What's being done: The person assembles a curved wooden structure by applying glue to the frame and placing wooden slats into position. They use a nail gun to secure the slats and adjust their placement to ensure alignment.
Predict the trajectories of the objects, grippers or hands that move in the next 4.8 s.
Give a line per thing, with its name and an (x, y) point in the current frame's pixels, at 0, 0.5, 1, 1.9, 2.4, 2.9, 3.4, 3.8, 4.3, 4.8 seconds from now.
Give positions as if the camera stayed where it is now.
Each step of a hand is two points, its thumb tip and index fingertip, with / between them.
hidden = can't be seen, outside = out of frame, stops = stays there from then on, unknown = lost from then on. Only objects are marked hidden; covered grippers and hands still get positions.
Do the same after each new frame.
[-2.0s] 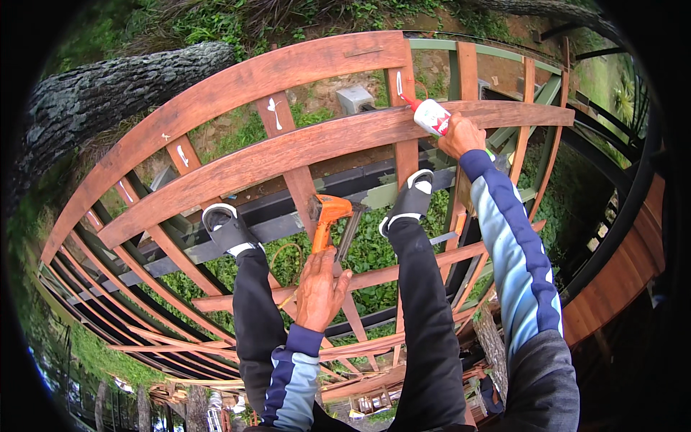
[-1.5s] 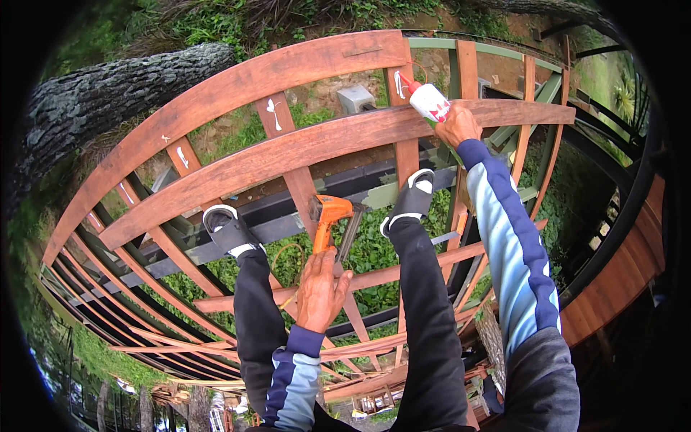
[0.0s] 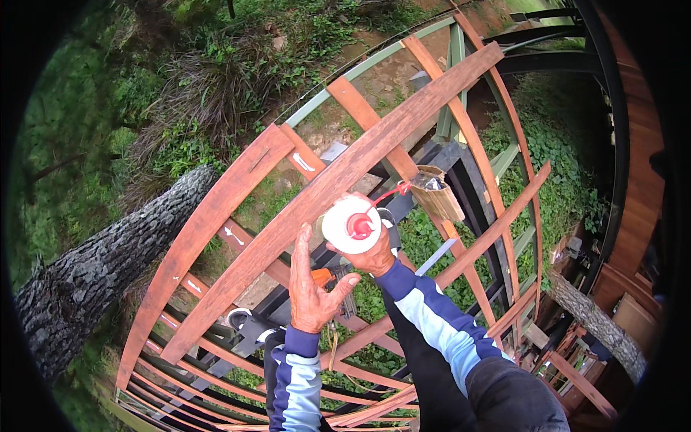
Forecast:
white glue bottle with green label and red nozzle: (352, 225) (449, 194) (504, 174) (486, 158) (491, 155) (482, 157) hidden hidden hidden hidden
long reddish-brown wooden plank: (287, 224) (287, 224) (287, 224) (287, 224) (287, 224) (287, 224) (285, 218) (268, 236) (263, 231) (262, 225)
left hand: (357, 276)/(308, 233) (389, 237)/(354, 180) (313, 220)/(289, 172) (212, 264)/(180, 238) (217, 287)/(188, 268) (261, 290)/(233, 264) (258, 277)/(228, 252) (222, 296)/(222, 314) (209, 293)/(216, 311) (206, 294)/(212, 298)
right hand: (328, 244)/(350, 195) (408, 215)/(436, 175) (498, 170)/(515, 173) (479, 157)/(497, 157) (483, 154)/(491, 153) (444, 148)/(444, 134) (408, 146)/(374, 112) (390, 149)/(360, 121) (392, 141)/(361, 114) (392, 138)/(364, 113)

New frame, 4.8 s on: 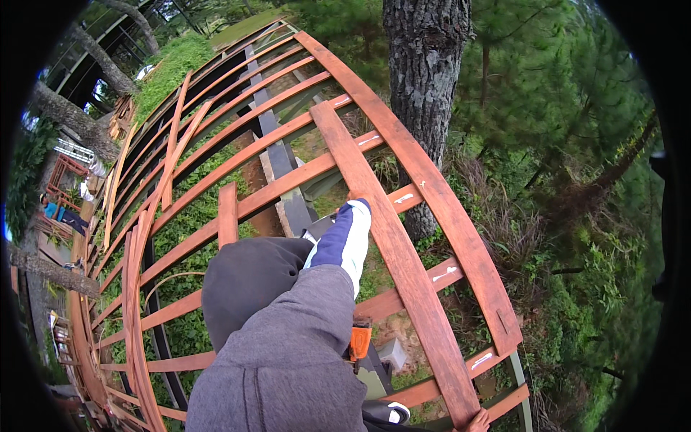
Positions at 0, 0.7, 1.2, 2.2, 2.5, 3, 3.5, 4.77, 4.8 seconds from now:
long reddish-brown wooden plank: (418, 294) (434, 287) (443, 284) (445, 284) (445, 284) (445, 283) (445, 282) (448, 315) (448, 316)
left hand: (364, 195)/(354, 197) (376, 195)/(368, 200) (389, 193)/(380, 199) (384, 191)/(382, 199) (386, 191)/(384, 199) (386, 188)/(380, 199) (388, 189)/(381, 199) (371, 178)/(363, 179) (371, 178)/(363, 178)
right hand: (451, 430)/(484, 409) outside/(500, 413) (470, 431)/(504, 409) (476, 430)/(507, 405) (475, 430)/(507, 404) (476, 430)/(506, 404) (477, 429)/(507, 403) (473, 426)/(501, 400) (473, 426)/(501, 400)

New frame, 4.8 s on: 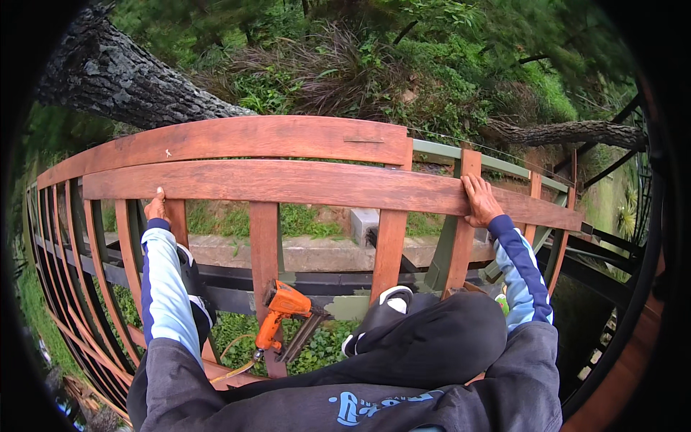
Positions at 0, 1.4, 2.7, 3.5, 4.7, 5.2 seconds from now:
long reddish-brown wooden plank: (324, 185) (275, 175) (173, 180) (138, 179) (133, 181) (130, 180)
left hand: (160, 187)/(160, 192) (129, 232)/(120, 234) (102, 194)/(101, 193) (109, 197)/(102, 196) stops
right hand: (470, 218)/(464, 177) (246, 145)/(229, 116) (175, 175)/(151, 134) (149, 197)/(135, 157) stops

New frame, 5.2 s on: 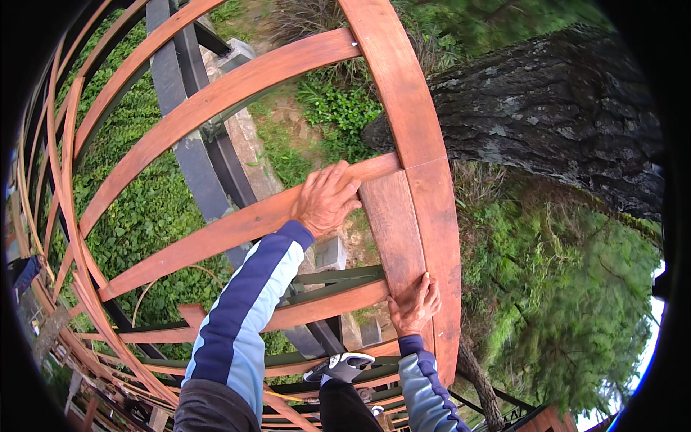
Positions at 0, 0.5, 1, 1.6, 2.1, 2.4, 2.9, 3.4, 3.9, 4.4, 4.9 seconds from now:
left hand: (359, 206)/(356, 180) (353, 207)/(354, 177) (351, 204)/(355, 177) (353, 206)/(356, 181) (352, 206)/(354, 181) (364, 222)/(350, 179) (373, 219)/(349, 172) (372, 218)/(355, 172) (371, 218)/(354, 175) (368, 220)/(350, 171) (374, 218)/(342, 156)
right hand: (389, 300)/(428, 274) (396, 300)/(439, 268) (401, 287)/(459, 252) (397, 286)/(456, 252) (398, 286)/(457, 252) (400, 286)/(457, 253) (390, 153)/(387, 149) (371, 168)/(367, 164) (389, 138)/(383, 132) (404, 240)/(455, 206) (405, 237)/(462, 210)

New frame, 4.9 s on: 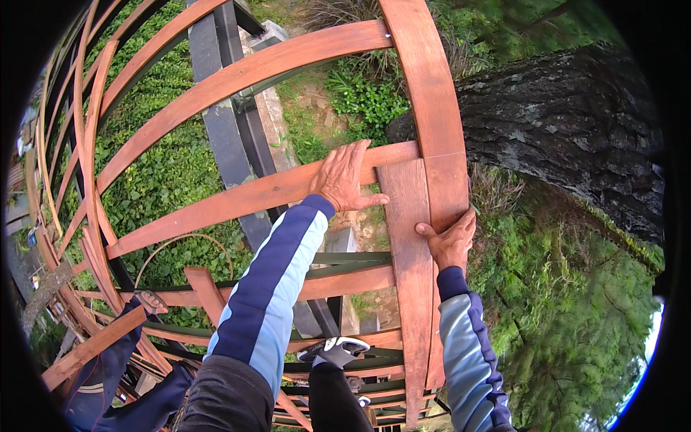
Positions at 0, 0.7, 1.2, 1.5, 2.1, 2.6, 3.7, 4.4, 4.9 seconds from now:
long reddish-brown wooden plank: (416, 337) (418, 345) (421, 355) (423, 370) (419, 364) (416, 363) (412, 373) (416, 373) (417, 381)
left hand: (389, 203)/(365, 140) (384, 192)/(377, 157) (420, 292)/(393, 286) (418, 289)/(390, 283) (413, 283)/(385, 272) (410, 272)/(377, 258) (394, 353)/(436, 343) unknown
right hand: (416, 228)/(475, 209) (415, 224)/(471, 205) (413, 220)/(470, 203) (413, 217)/(469, 199) (450, 280)/(483, 272) (414, 355)/(448, 346) (425, 344)/(451, 334) (433, 353)/(449, 348) (428, 377)/(438, 372)

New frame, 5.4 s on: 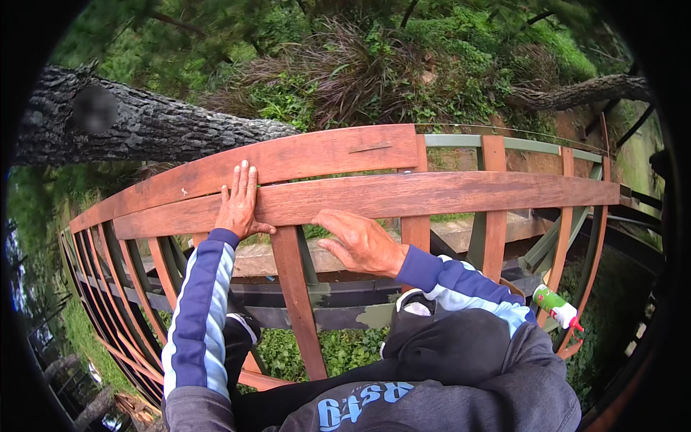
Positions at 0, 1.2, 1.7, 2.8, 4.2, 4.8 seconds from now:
thin wooden spacer strip: (369, 148) (376, 140) (418, 152) (409, 169) (409, 169) (421, 171)
right hand: (327, 246)/(321, 223) (392, 146)/(390, 146) (429, 158)/(431, 153) (423, 170)/(425, 166) (421, 175)/(419, 169) (424, 175)/(425, 166)

